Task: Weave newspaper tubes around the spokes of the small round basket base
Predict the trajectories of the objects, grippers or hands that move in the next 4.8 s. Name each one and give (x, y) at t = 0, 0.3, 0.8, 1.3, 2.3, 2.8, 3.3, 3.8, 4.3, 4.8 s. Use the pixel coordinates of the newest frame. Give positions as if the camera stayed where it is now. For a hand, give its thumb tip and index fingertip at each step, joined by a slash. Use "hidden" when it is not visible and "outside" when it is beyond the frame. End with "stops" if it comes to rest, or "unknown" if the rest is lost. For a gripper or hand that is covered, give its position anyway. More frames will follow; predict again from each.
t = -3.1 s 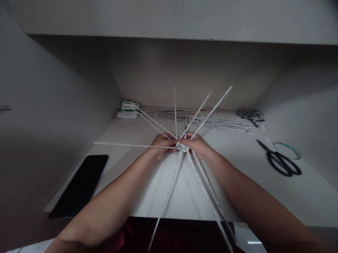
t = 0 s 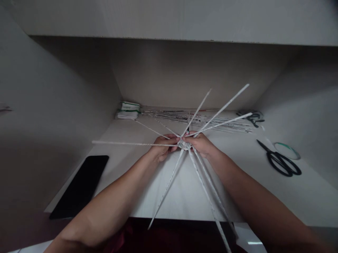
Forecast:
right hand: (181, 138)/(183, 139) (180, 139)/(182, 140) (182, 140)/(184, 139) (182, 140)/(183, 139) (181, 134)/(182, 134) (181, 135)/(180, 136) (182, 132)/(181, 133) (177, 136)/(179, 141) (179, 133)/(182, 136) (180, 136)/(183, 139)

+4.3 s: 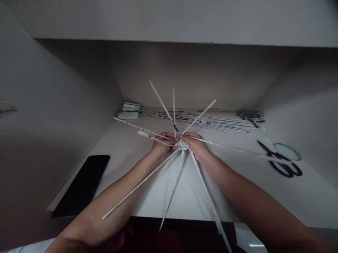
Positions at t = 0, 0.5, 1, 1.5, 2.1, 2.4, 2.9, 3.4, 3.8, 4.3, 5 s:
round woven newspaper basket base with long spokes: (182, 145) (184, 146) (182, 146) (184, 145) (184, 146) (185, 148) (193, 141) (185, 147) (186, 149) (183, 147) (177, 136)
left hand: (182, 138)/(174, 138) (181, 138)/(177, 139) (180, 138)/(177, 139) (178, 142)/(185, 140) (181, 136)/(180, 137) (183, 140)/(180, 138) (185, 145)/(185, 135) (184, 138)/(178, 140) (185, 141)/(178, 140) (184, 140)/(180, 139) (173, 133)/(174, 134)
right hand: (179, 134)/(182, 137) (180, 136)/(183, 139) (179, 136)/(184, 140) (180, 136)/(183, 141) (180, 137)/(180, 138) (180, 139)/(181, 141) (187, 134)/(189, 138) (180, 140)/(182, 140) (179, 140)/(183, 140) (180, 141)/(186, 142) (196, 125)/(187, 124)

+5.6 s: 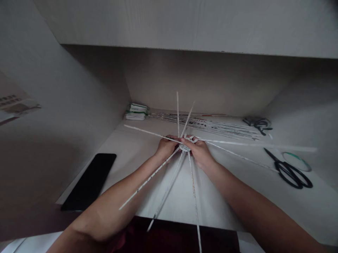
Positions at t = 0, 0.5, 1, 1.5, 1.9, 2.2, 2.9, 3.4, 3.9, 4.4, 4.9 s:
left hand: (183, 139)/(180, 140) (183, 139)/(180, 140) (184, 141)/(180, 141) (183, 141)/(180, 144) (184, 142)/(180, 141) (185, 143)/(182, 142) (183, 145)/(187, 144) (183, 139)/(182, 139) stops

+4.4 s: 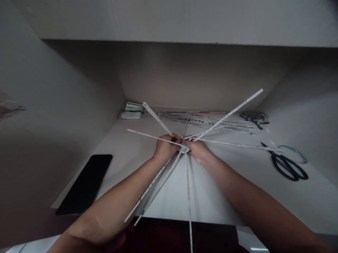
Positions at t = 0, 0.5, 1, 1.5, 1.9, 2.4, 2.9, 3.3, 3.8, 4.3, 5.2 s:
left hand: (180, 141)/(182, 141) (181, 137)/(181, 138) (181, 137)/(178, 135) (183, 139)/(179, 137) (185, 140)/(179, 136) (185, 139)/(177, 139) (184, 140)/(177, 141) (183, 140)/(177, 139) (186, 143)/(181, 141) (182, 140)/(178, 140) (181, 140)/(178, 142)

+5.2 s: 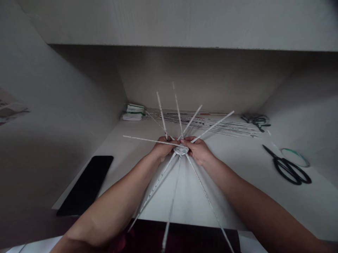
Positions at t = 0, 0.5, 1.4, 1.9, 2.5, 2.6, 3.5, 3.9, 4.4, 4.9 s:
round woven newspaper basket base with long spokes: (181, 150) (183, 149) (182, 146) (189, 148) (186, 152) (185, 149) (185, 151) (180, 148) (178, 141) (179, 143)
left hand: (182, 142)/(179, 144) (185, 142)/(181, 140) (181, 138)/(180, 139) (185, 142)/(183, 140) (188, 143)/(181, 142) (187, 143)/(182, 140) (187, 142)/(180, 145) (181, 141)/(175, 143) (178, 135)/(172, 139) (178, 136)/(172, 138)
right hand: (180, 140)/(185, 140) (181, 138)/(183, 142) (183, 141)/(185, 140) (187, 142)/(188, 140) (184, 143)/(183, 140) (185, 141)/(183, 138) (185, 141)/(189, 140) (184, 137)/(183, 136) (184, 139)/(183, 138) (179, 143)/(181, 142)

